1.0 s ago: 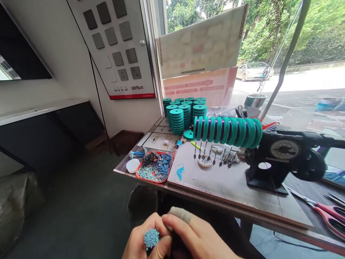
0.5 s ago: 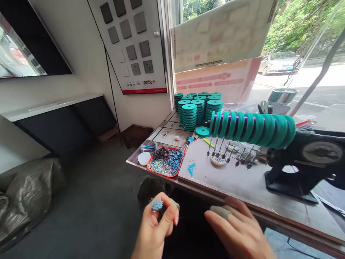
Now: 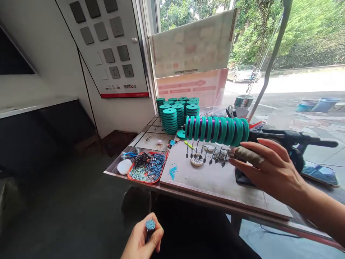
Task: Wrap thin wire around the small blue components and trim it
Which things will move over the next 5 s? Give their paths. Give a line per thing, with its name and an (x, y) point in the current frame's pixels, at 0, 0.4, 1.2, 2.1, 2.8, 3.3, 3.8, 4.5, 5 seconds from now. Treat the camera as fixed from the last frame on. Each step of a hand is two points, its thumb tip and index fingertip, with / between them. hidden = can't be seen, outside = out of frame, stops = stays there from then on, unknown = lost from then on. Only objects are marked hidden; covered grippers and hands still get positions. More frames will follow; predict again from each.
bundle of light-blue tipped pins: (140, 228) (146, 233) (148, 209) (158, 225) (161, 229) (158, 229) (133, 210) (156, 220) (157, 221)
thin wire: hidden hidden (172, 221) hidden hidden (171, 238) hidden hidden hidden
right hand: (237, 161)/(231, 161) (211, 200)/(194, 194) (181, 229)/(178, 232) unknown

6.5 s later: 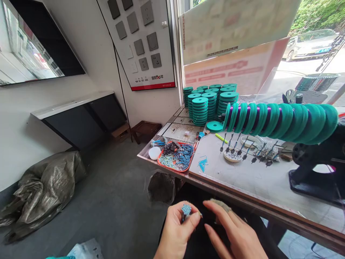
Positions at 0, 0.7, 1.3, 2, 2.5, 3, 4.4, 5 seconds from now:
bundle of light-blue tipped pins: (186, 211) (182, 199) (183, 202) (185, 213) (179, 191) (177, 193) (138, 175) (182, 208)
thin wire: hidden hidden hidden hidden hidden (203, 221) hidden (209, 216)
left hand: (202, 211)/(198, 220) (192, 199)/(187, 209) (195, 204)/(191, 209) (203, 215)/(199, 219) (191, 189)/(191, 204) (187, 191)/(191, 203) (153, 175)/(150, 190) (209, 214)/(210, 219)
right hand: (211, 222)/(205, 210) (212, 222)/(207, 228) (210, 219)/(207, 229) (212, 220)/(205, 203) (211, 223)/(217, 249) (211, 222)/(213, 235) unknown

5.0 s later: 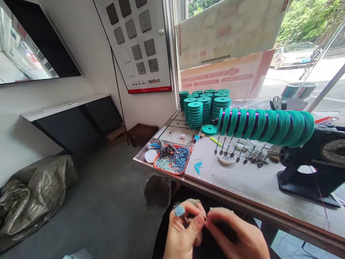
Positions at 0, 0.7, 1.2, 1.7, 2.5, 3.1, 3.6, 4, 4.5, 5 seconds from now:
bundle of light-blue tipped pins: (179, 211) (175, 217) (160, 210) (172, 207) (174, 201) (175, 198) (177, 176) (178, 162) (179, 211) (177, 211)
thin wire: (205, 219) hidden hidden hidden (198, 211) (211, 210) (211, 210) (212, 209) (208, 214) (205, 215)
small blue ribbed component: hidden hidden hidden hidden hidden (192, 204) (193, 207) (194, 210) (195, 214) (193, 215)
left hand: (206, 216)/(206, 221) (197, 219)/(196, 232) (180, 208)/(171, 221) (195, 198)/(194, 209) (186, 153)/(183, 149) (190, 202)/(189, 202) (181, 169)/(181, 170) (184, 172)/(183, 172) (197, 216)/(194, 216) (195, 216)/(192, 216)
right hand: (210, 225)/(213, 227) (213, 227)/(205, 231) (282, 159)/(258, 161) (203, 212)/(201, 219) (210, 215)/(208, 219) (221, 219)/(218, 217) unknown

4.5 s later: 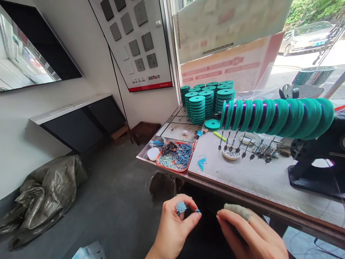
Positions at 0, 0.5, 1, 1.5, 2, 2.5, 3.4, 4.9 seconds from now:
bundle of light-blue tipped pins: (181, 208) (179, 209) (189, 223) (194, 228) (191, 220) (183, 215) (187, 203) (194, 216)
thin wire: (211, 212) (208, 213) (204, 215) (206, 216) (208, 217) hidden hidden hidden
small blue ribbed component: (198, 211) (196, 211) (198, 215) (201, 216) (204, 217) hidden hidden hidden
left hand: (200, 213)/(197, 213) (198, 213)/(195, 213) (195, 213)/(200, 216) (198, 216)/(204, 219) (205, 220)/(207, 214) (203, 218)/(202, 228) (195, 203)/(190, 211) (199, 213)/(198, 218)
right hand: (223, 220)/(218, 216) (223, 220)/(216, 217) (219, 220)/(208, 219) (217, 219)/(209, 221) (215, 219)/(208, 219) (217, 220)/(210, 200) (214, 222)/(210, 220) (216, 219)/(210, 220)

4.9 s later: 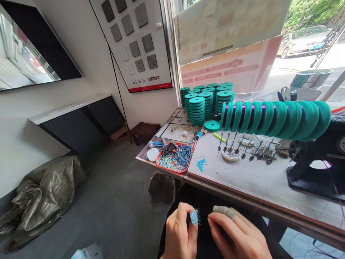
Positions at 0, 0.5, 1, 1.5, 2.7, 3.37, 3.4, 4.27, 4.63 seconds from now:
bundle of light-blue tipped pins: (194, 217) (190, 216) (162, 202) (131, 187) hidden hidden hidden hidden hidden
spiky bundle of dark grey-blue components: (166, 150) (166, 150) (166, 150) (166, 150) hidden hidden hidden (180, 197) (183, 197)
right hand: (215, 220)/(210, 221) (210, 218)/(201, 205) (205, 221)/(201, 230) (216, 229)/(220, 253) unknown

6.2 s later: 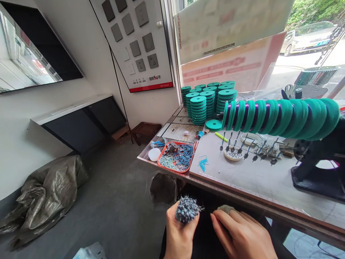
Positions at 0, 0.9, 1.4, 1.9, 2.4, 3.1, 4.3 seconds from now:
bundle of light-blue tipped pins: hidden (152, 163) (162, 175) (174, 190) (189, 209) (193, 214) (203, 226)
thin wire: hidden (212, 221) (213, 212) (213, 204) hidden hidden (213, 222)
spiky bundle of dark grey-blue components: (187, 209) (164, 157) (172, 151) stops
left hand: (198, 209)/(195, 212) (164, 163)/(163, 165) (170, 153)/(169, 150) (169, 153)/(169, 154) (201, 210)/(200, 212) (200, 212)/(203, 217) (204, 221)/(211, 224)
right hand: (217, 216)/(217, 225) (219, 225)/(225, 243) unknown

